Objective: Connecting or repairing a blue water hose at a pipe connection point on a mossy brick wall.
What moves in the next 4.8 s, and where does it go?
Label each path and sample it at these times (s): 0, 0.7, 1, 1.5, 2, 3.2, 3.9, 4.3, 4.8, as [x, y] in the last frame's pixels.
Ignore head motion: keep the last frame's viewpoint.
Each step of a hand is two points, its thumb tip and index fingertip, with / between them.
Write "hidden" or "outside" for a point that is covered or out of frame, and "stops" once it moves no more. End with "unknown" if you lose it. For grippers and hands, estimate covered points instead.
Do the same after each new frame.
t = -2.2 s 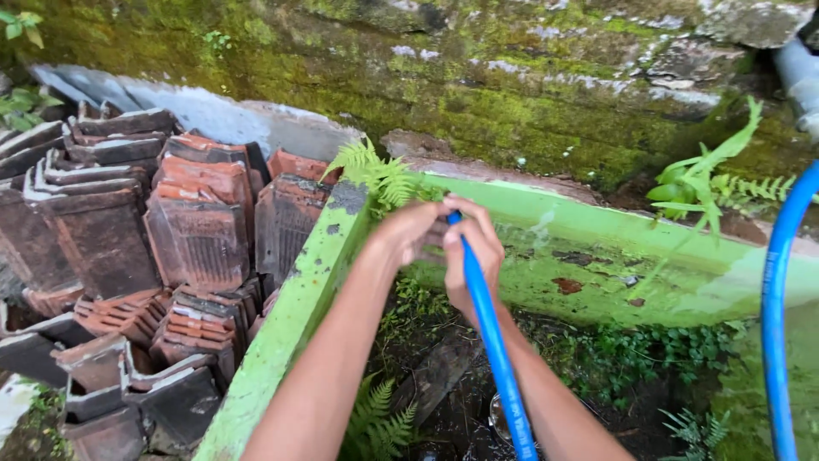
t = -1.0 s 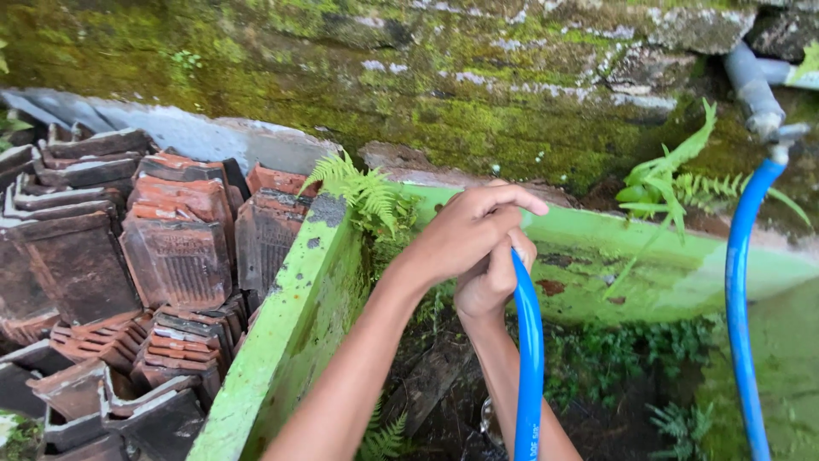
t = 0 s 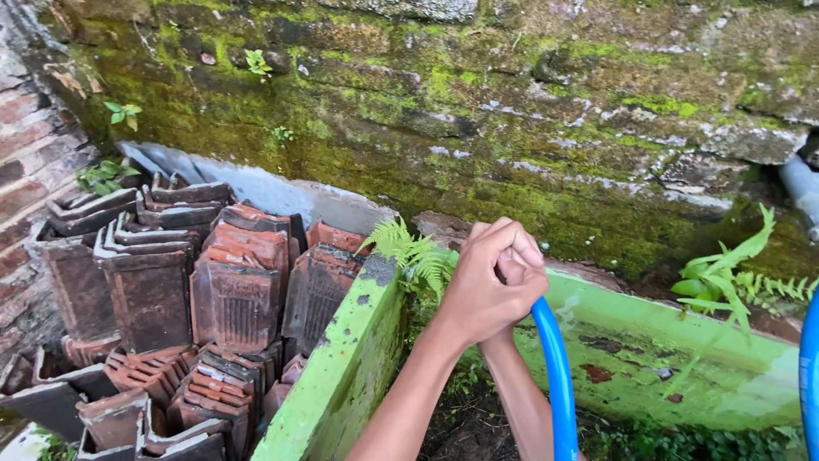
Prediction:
blue water hose: [559, 371] [533, 364] [546, 364] [515, 347] [506, 353] [480, 365] [488, 398] [472, 398] [484, 386]
left hand: [534, 277]/[529, 270] [513, 269]/[500, 267] [524, 272]/[507, 270] [469, 245]/[466, 258] [461, 272]/[466, 274] [447, 284]/[459, 280] [445, 266]/[454, 269] [429, 243]/[448, 263] [487, 249]/[426, 246]
right hand: [489, 252]/[469, 254] [480, 254]/[469, 265] [482, 248]/[465, 253] [481, 264]/[467, 255] [478, 273]/[473, 241] [455, 274]/[451, 261] [453, 263]/[444, 263] [435, 271]/[428, 269] [442, 269]/[442, 271]

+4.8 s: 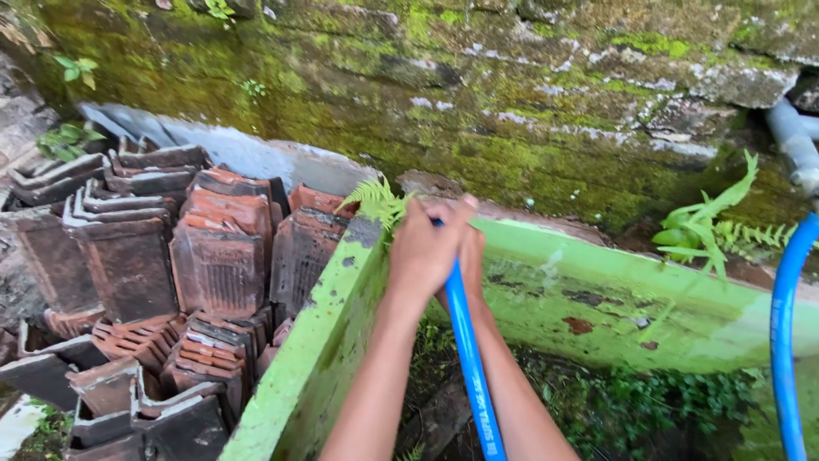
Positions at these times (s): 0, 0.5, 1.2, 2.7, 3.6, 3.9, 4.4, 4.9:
blue water hose: [466, 339] [470, 333] [476, 323] [461, 325] [465, 320] [466, 321] [461, 325] [483, 319]
left hand: [469, 200]/[406, 201] [488, 235]/[451, 223] [494, 233]/[444, 195] [431, 222]/[415, 206] [434, 223]/[415, 205] [434, 225]/[416, 207] [427, 231]/[413, 215] [441, 236]/[436, 219]
right hand: [423, 223]/[423, 226] [435, 233]/[441, 238] [445, 225]/[446, 220] [433, 233]/[440, 234] [431, 230]/[439, 233] [432, 232]/[440, 236] [433, 239]/[434, 238] [451, 237]/[446, 248]

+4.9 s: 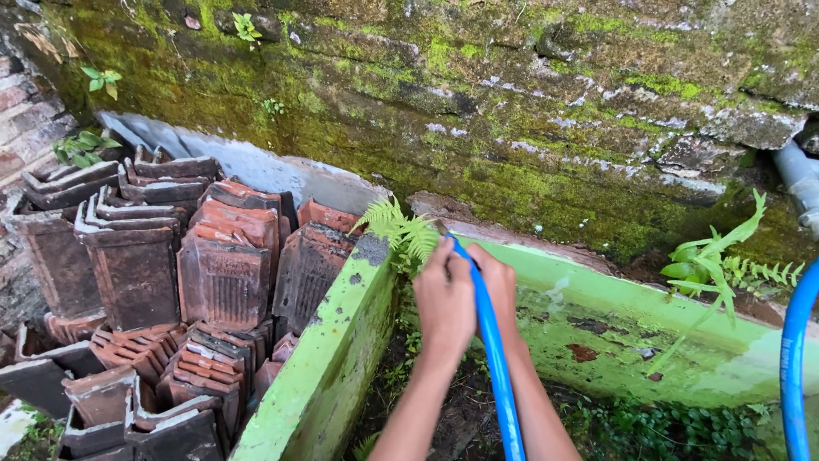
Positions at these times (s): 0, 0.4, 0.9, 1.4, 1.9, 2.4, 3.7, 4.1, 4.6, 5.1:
blue water hose: [493, 343] [507, 347] [517, 409] [516, 413] [495, 356] [481, 333] [475, 322] [473, 324] [505, 360] [514, 383]
left hand: [454, 259]/[448, 242] [481, 267]/[477, 258] [481, 266]/[486, 280] [497, 282]/[514, 291] [462, 256]/[483, 252] [438, 234]/[464, 234] [432, 218]/[452, 217] [431, 211]/[441, 212] [450, 229]/[457, 237] [460, 251]/[465, 260]
right hand: [462, 260]/[457, 271] [487, 285]/[487, 296] [491, 287]/[490, 301] [502, 301]/[517, 312] [466, 274]/[480, 270] [449, 255]/[467, 265] [436, 243]/[452, 239] [440, 236]/[439, 226] [459, 288]/[466, 262] [463, 297]/[482, 279]

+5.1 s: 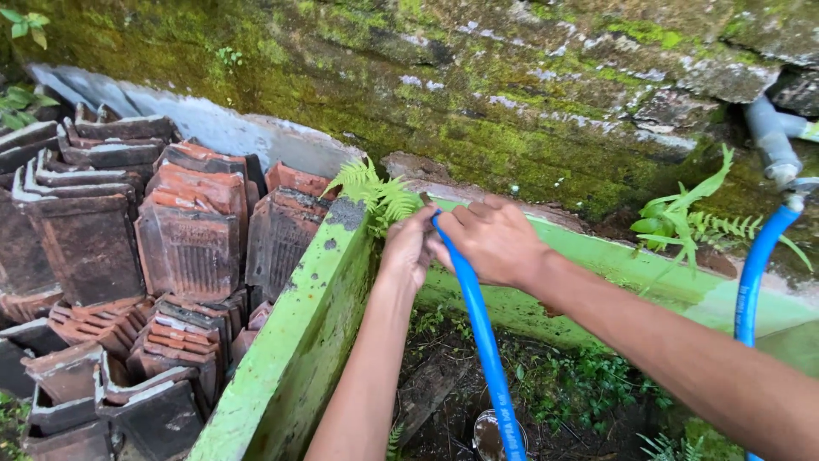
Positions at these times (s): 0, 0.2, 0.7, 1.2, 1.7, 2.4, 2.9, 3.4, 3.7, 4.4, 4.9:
blue water hose: [484, 333] [480, 323] [467, 310] [461, 293] [450, 278] [443, 288] [495, 314] [527, 387] [544, 387] [479, 381] [455, 390]
left hand: [431, 205]/[436, 215] [426, 204]/[435, 211] [420, 190]/[427, 193] [399, 171]/[405, 177] [405, 152]/[407, 157] [394, 163]/[395, 172] [412, 197]/[412, 208] [492, 262]/[490, 282] [487, 289]/[495, 277] [395, 316]/[402, 280] [401, 307]/[415, 281]
right hand: [432, 251]/[452, 232] [441, 235]/[453, 230] [431, 229]/[438, 208] [410, 203]/[415, 186] [410, 170]/[417, 162] [392, 195]/[406, 182] [424, 227]/[437, 222] [487, 286]/[501, 281] [521, 299]/[521, 300] [441, 300]/[447, 313] [438, 299]/[432, 294]

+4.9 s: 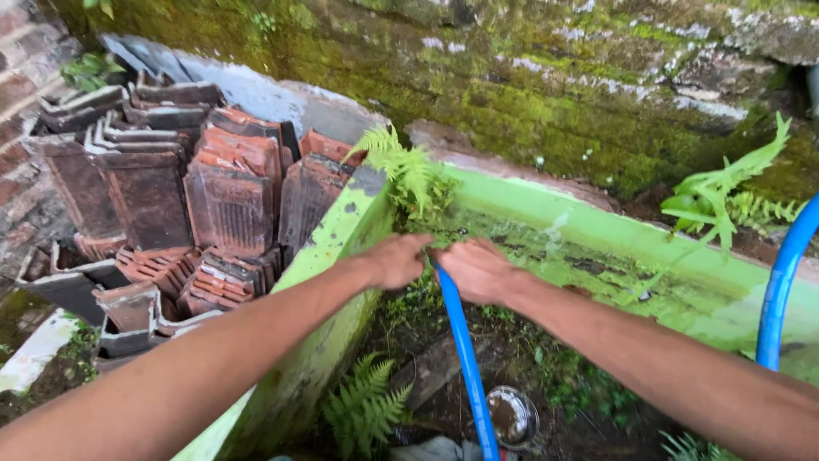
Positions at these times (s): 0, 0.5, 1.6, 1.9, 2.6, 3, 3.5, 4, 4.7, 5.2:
blue water hose: [466, 356] [472, 348] [478, 356] [486, 357] [514, 350] [530, 338] [528, 329] [513, 290] [470, 278] [486, 315]
left hand: [417, 269]/[434, 247] [423, 283]/[437, 244] [442, 239]/[436, 252] [396, 184]/[429, 221] [362, 163]/[414, 199] [383, 155]/[425, 187] [457, 159]/[444, 161] [400, 109]/[396, 122] [402, 143]/[386, 132] [433, 202]/[414, 185]
right hand: [456, 267]/[451, 262] [460, 273]/[471, 268] [468, 281]/[490, 275] [461, 279]/[492, 273] [487, 267]/[519, 260] [500, 252]/[524, 242] [510, 228]/[519, 237] [481, 204]/[496, 203] [458, 199]/[465, 206] [452, 232]/[476, 241]

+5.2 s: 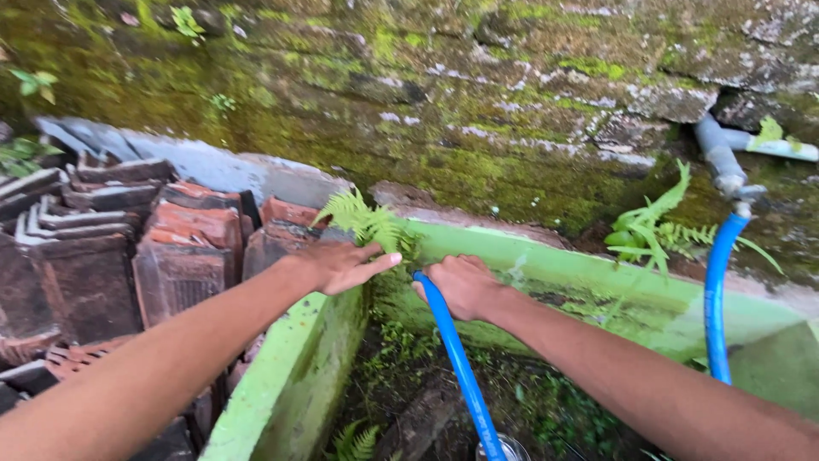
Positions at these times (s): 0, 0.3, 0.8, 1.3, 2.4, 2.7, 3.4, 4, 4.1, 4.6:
blue water hose: [459, 361] [472, 366] [500, 389] [594, 412] [490, 375] [478, 355] [502, 332] [485, 335] [478, 334] [464, 343]
left hand: [399, 259]/[378, 243] [419, 273]/[394, 272] [477, 292]/[451, 275] [547, 300]/[512, 281] [417, 250]/[403, 243] [368, 217]/[381, 233] [319, 204]/[336, 217] [386, 201]/[384, 200] [370, 185]/[367, 188] [387, 233]/[370, 218]
right hand: [418, 285]/[441, 290] [438, 290]/[466, 311] [494, 310]/[518, 319] [560, 316]/[593, 333] [454, 302]/[470, 306] [431, 263]/[440, 284] [463, 235]/[454, 258] [440, 244]/[450, 265] [436, 250]/[450, 270] [424, 259]/[446, 269]

